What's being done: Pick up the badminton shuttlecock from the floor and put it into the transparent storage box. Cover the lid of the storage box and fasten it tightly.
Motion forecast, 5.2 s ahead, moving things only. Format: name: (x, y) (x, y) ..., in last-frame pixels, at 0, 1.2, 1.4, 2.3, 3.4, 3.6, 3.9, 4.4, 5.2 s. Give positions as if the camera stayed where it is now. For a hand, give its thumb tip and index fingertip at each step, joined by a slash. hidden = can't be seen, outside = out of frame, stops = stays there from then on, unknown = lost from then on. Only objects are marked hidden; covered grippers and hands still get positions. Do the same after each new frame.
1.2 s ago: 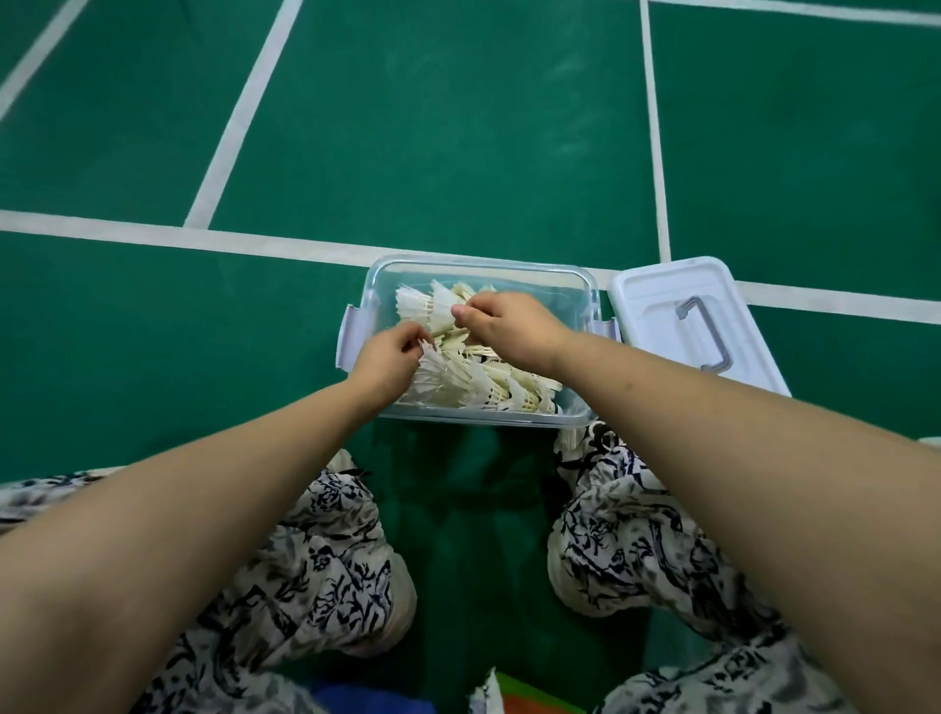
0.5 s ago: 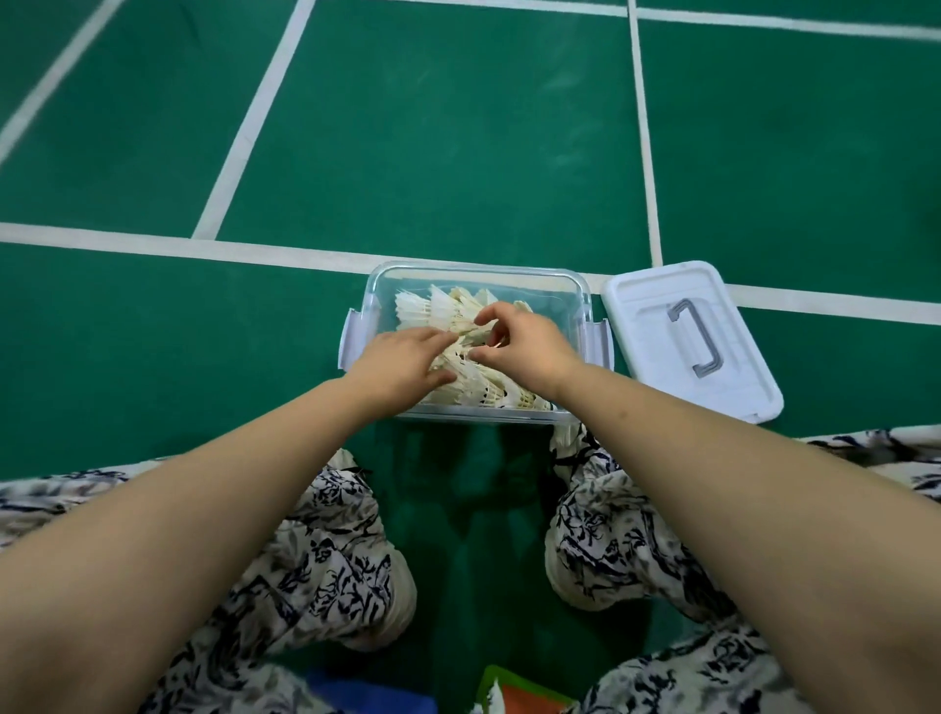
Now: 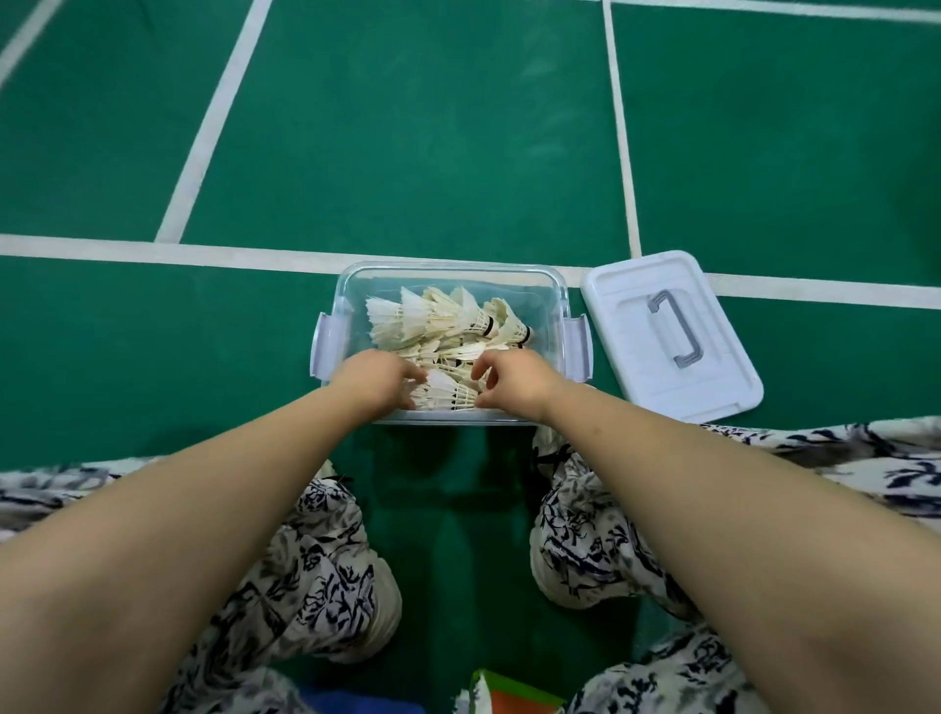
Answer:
white box lid with gray handle: (670, 336) (713, 333) (692, 329) (678, 240) (465, 328) (458, 336) (459, 338) (452, 339) (447, 342)
left hand: (417, 399)/(427, 368) (649, 272)/(661, 220) (642, 305)/(655, 265) (629, 266)/(638, 212) (398, 332)/(404, 309) (389, 336)/(392, 316) (386, 326)/(379, 299) (373, 327)/(369, 298) (342, 314)/(291, 321)
right hand: (472, 400)/(470, 377) (705, 281)/(715, 252) (693, 325)/(707, 314) (691, 229)/(678, 245) (433, 291)/(473, 306) (428, 299)/(466, 310) (436, 298)/(465, 307) (436, 299)/(453, 307) (513, 318)/(575, 272)

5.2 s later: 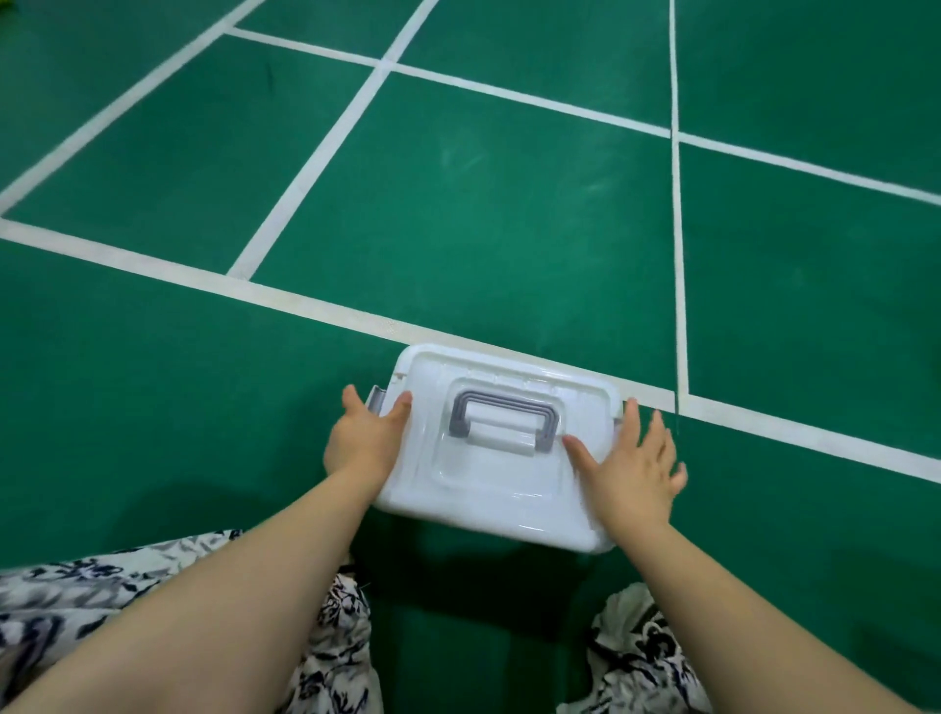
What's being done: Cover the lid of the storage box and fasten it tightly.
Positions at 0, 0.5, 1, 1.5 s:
left hand: (400, 393)/(346, 387) (400, 394)/(369, 413) (398, 395)/(372, 414) (396, 392)/(378, 414)
right hand: (568, 433)/(636, 398) (599, 434)/(633, 463) (613, 437)/(621, 462) (612, 439)/(614, 464)

